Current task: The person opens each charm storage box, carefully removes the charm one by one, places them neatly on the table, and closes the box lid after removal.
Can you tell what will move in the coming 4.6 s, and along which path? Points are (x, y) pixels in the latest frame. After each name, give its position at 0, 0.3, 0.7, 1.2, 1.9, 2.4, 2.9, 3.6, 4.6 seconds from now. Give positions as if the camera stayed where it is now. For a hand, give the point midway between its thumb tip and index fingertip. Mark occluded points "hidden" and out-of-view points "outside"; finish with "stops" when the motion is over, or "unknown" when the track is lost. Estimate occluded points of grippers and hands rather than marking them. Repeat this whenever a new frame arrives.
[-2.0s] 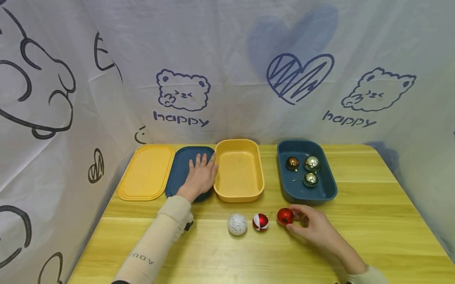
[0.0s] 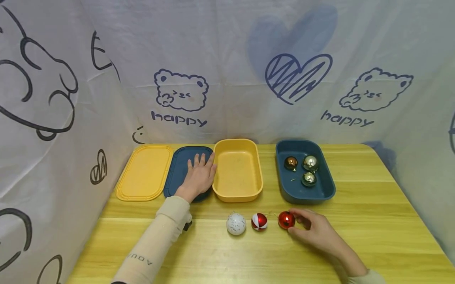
right hand: (284, 216) (284, 216) (290, 211) (299, 186) (298, 165) (293, 160) (291, 161) stops

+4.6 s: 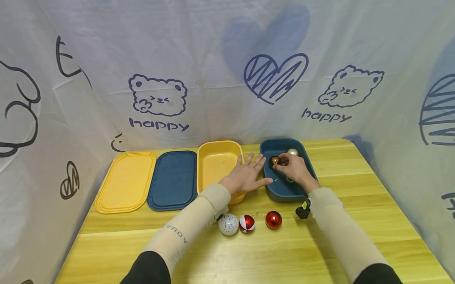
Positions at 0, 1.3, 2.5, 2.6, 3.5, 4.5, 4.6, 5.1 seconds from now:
bronze ball ornament: (275, 163) (286, 173) (251, 221) (248, 225) (230, 253) (230, 258) stops
right hand: (273, 161) (284, 173) (250, 217) (247, 222) (230, 247) (229, 251) stops

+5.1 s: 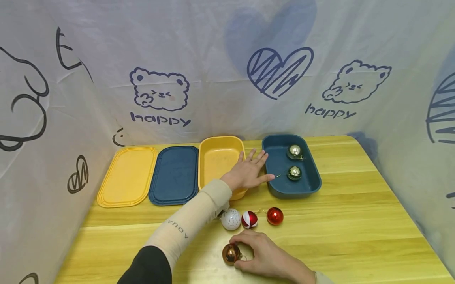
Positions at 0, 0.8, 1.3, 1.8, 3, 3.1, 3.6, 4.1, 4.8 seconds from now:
gold faceted ball ornament: (294, 174) (294, 174) (294, 174) (294, 174) (294, 174) (294, 174) (294, 174) (291, 173) (283, 172)
right hand: (230, 248) (237, 238) (268, 201) (284, 183) (292, 168) (292, 167) (292, 167) (288, 168) (279, 170)

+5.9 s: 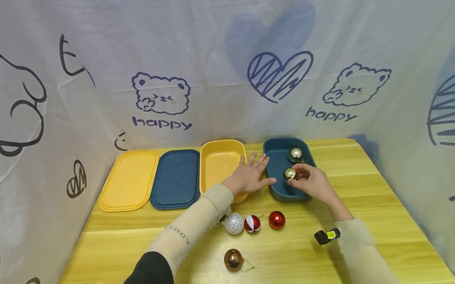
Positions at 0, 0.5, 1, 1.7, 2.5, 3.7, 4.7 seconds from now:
gold faceted ball ornament: (290, 174) (291, 180) (278, 199) (268, 228) (259, 251) stops
right hand: (285, 173) (286, 178) (275, 196) (264, 225) (254, 245) (254, 247) (284, 180)

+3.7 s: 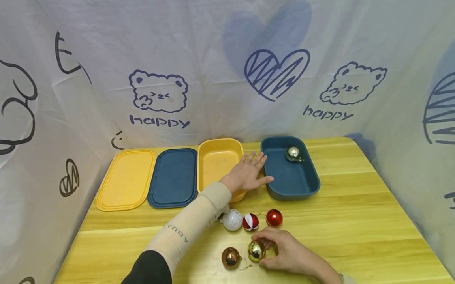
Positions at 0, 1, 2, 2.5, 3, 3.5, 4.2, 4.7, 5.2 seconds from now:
pale gold ball ornament: (293, 154) (293, 154) (293, 154) (293, 154) (292, 153) (290, 153) (284, 156) stops
right hand: (252, 245) (282, 178) (290, 156) (290, 153) (288, 151) (286, 151) (281, 153) stops

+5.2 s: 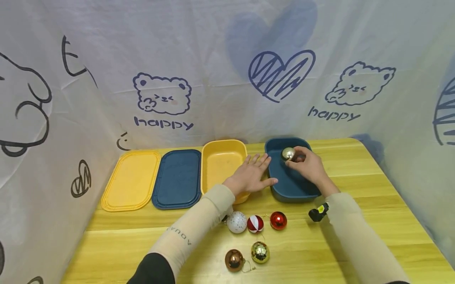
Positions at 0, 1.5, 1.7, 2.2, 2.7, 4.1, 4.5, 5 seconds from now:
pale gold ball ornament: (289, 155) (294, 199) (292, 208) (288, 233) (286, 242) stops
right hand: (285, 155) (290, 197) (288, 206) (284, 229) (282, 238) stops

